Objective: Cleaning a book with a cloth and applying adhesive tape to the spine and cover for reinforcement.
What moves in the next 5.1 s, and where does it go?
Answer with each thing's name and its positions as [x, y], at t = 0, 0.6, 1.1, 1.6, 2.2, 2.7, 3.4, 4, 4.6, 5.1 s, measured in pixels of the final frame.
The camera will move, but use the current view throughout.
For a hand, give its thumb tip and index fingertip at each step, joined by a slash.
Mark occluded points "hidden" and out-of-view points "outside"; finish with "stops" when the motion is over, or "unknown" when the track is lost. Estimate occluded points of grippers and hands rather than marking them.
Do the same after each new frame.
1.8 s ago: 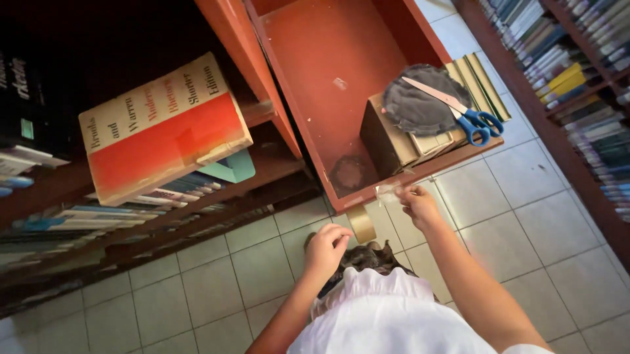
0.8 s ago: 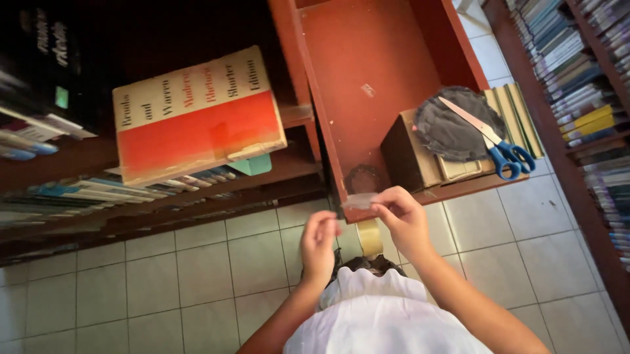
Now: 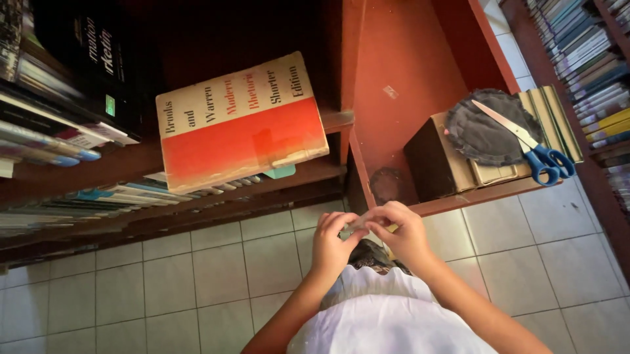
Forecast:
blue-handled scissors: [528, 144] [528, 144] [528, 144] [528, 144] [526, 144] [526, 143] [524, 143] [548, 139] [495, 225] [482, 234]
roll of clear tape: [390, 246] [390, 246] [390, 246] [390, 246] [390, 246] [390, 246] [390, 246] [390, 246] [393, 246] [398, 260]
scrap of clear tape: [355, 225] [333, 204] hidden hidden hidden [308, 155] stops
left hand: [369, 231]/[357, 219] [323, 204]/[324, 204] [321, 161]/[320, 166] [315, 166]/[318, 181] [331, 212]/[338, 213] [348, 223]/[354, 222] [302, 165]/[277, 155] [301, 224]/[315, 220] [402, 266]/[394, 251] [407, 267]/[399, 263]
right hand: [362, 225]/[365, 216] [376, 212]/[379, 198] [425, 254]/[423, 245] [459, 240]/[444, 242] [538, 172]/[541, 162] [549, 174]/[552, 156] [544, 171]/[556, 155] [563, 170]/[565, 153] [517, 246]/[499, 231] [508, 248]/[493, 237]

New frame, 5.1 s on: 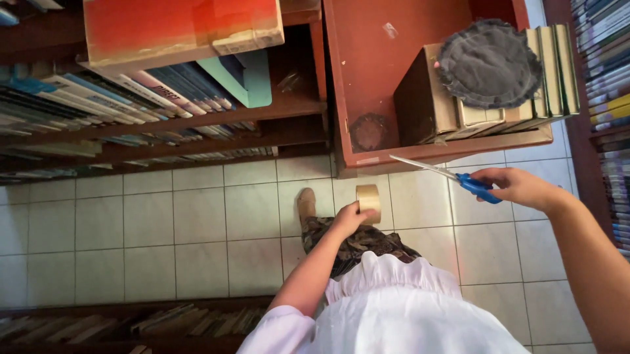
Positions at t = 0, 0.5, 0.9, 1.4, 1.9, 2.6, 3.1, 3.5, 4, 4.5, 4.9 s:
blue-handled scissors: [457, 178] [446, 188] [443, 198] [428, 211] [429, 218] [432, 202] [442, 186] [443, 180] [441, 174] [438, 175] [450, 186]
roll of clear tape: [368, 204] [369, 217] [371, 226] [378, 236] [379, 241] [407, 219] [408, 203] [410, 196] [406, 195] [404, 192] [403, 189]
left hand: [376, 210]/[370, 208] [374, 210]/[370, 214] [378, 216]/[363, 217] [385, 227]/[380, 218] [388, 239]/[390, 233] [408, 187]/[408, 188] [409, 170]/[409, 163] [409, 161]/[407, 160] [401, 156]/[397, 154] [399, 155]/[383, 138] [348, 180]/[345, 182]
right hand: [480, 193]/[467, 183] [471, 205]/[463, 191] [464, 214]/[458, 204] [446, 227]/[439, 213] [451, 228]/[441, 219] [420, 231]/[427, 220] [421, 211]/[430, 200] [420, 203]/[430, 195] [416, 194]/[425, 188] [413, 195]/[422, 187] [429, 206]/[437, 196]

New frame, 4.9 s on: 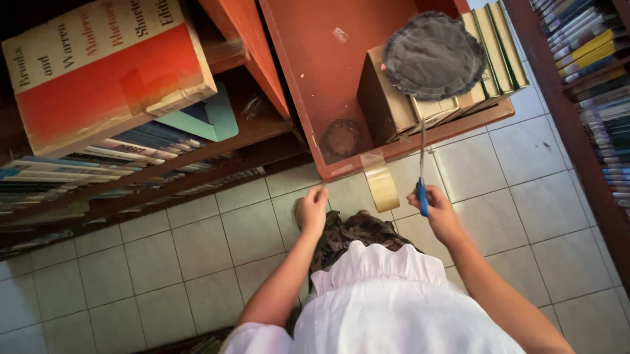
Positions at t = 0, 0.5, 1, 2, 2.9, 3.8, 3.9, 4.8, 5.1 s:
blue-handled scissors: [421, 179] [454, 213] [452, 213] [441, 199] [417, 202] [454, 65] [452, 72] stops
small piece of clear tape: hidden hidden hidden hidden [362, 220] [263, 169] [255, 167] [179, 137] [155, 131]
left hand: [326, 190]/[324, 192] [338, 182]/[332, 179] [343, 184]/[337, 181] [362, 219]/[364, 217] [371, 228]/[370, 228] [245, 184]/[261, 171] [233, 183]/[252, 169] [108, 152]/[71, 116] [136, 138]/[120, 118]
right hand: [408, 201]/[414, 189] [442, 236]/[448, 225] [441, 235]/[446, 225] [463, 207]/[464, 206] [444, 199]/[441, 209] [454, 89]/[443, 72] [358, 129]/[350, 111] [193, 145]/[192, 140] [185, 142]/[184, 137]

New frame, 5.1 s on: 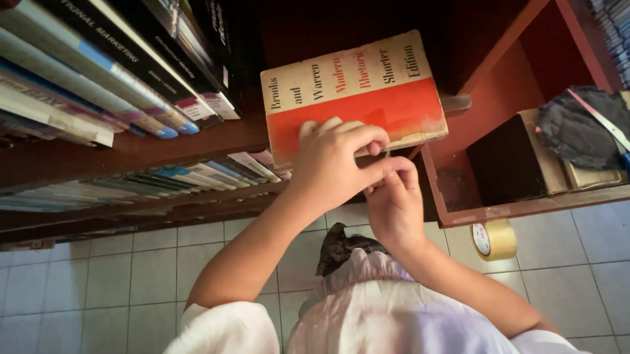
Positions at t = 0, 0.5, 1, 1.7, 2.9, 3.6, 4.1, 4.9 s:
small piece of clear tape: [386, 157] [386, 151] [385, 150] [386, 146] [387, 145] [374, 140] hidden hidden
left hand: [394, 163]/[385, 144] [389, 147]/[391, 139] [389, 141]/[390, 136] [390, 142]/[391, 135] [389, 142]/[387, 134] [364, 131]/[381, 109] [373, 155]/[374, 139] [378, 135]/[380, 137]
right hand: [389, 169]/[391, 166] [385, 163]/[389, 157] [384, 158]/[385, 158] [382, 153]/[385, 155] [381, 148]/[385, 136] [375, 138]/[370, 156] [379, 141]/[366, 143] [399, 146]/[390, 153]

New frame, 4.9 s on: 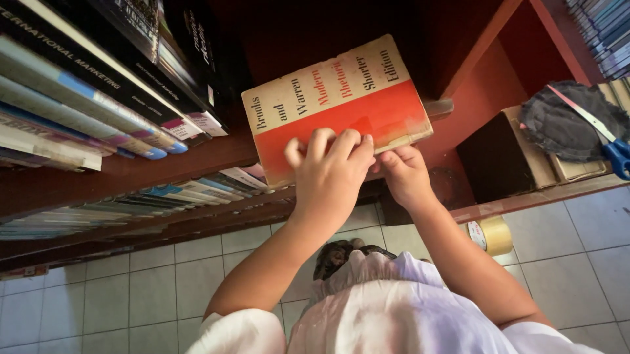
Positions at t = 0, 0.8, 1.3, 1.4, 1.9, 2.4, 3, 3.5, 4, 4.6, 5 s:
blue-handled scissors: [604, 136] [604, 136] [604, 136] [604, 136] [604, 136] outside outside outside outside outside outside
red and cream Modern Rhetoric book: [337, 109] [330, 123] stops
small piece of clear tape: hidden hidden hidden hidden hidden hidden hidden hidden hidden [465, 260] [453, 277]
left hand: [363, 146]/[365, 147] [239, 202]/[240, 197] [286, 188]/[248, 176] [282, 185]/[248, 172] [336, 227]/[352, 233] [446, 242]/[441, 234] [442, 231]/[435, 230] [462, 255]/[457, 248] [476, 263]/[475, 263] [478, 267]/[473, 268] [448, 279]/[456, 279]
right hand: [386, 153]/[378, 161] [443, 156]/[433, 166] [417, 177]/[418, 175] [433, 177]/[432, 173] outside outside outside outside [595, 249]/[590, 253] [564, 249]/[558, 251] [619, 248]/[594, 249]

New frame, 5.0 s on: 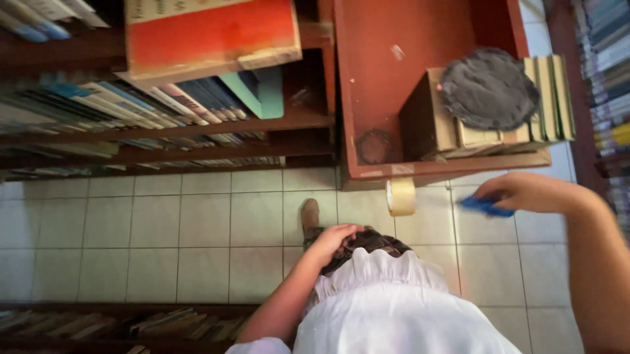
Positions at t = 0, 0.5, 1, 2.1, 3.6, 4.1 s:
blue-handled scissors: [461, 204] [503, 109] hidden hidden hidden hidden
red and cream Modern Rhetoric book: [213, 31] [213, 31] [213, 31] [213, 31] [214, 13] [212, 12]
small piece of clear tape: [360, 227] [313, 160] [222, 134] [127, 82] [154, 86] [156, 88]
left hand: [355, 228]/[363, 229] [301, 177]/[318, 159] [233, 172]/[241, 132] [133, 98]/[152, 105] [168, 108]/[176, 116] [169, 100]/[176, 108]
right hand: [495, 211]/[477, 211] [524, 125]/[529, 104] [209, 137]/[198, 130] [114, 62]/[116, 63] [140, 71]/[137, 51] [140, 78]/[135, 52]

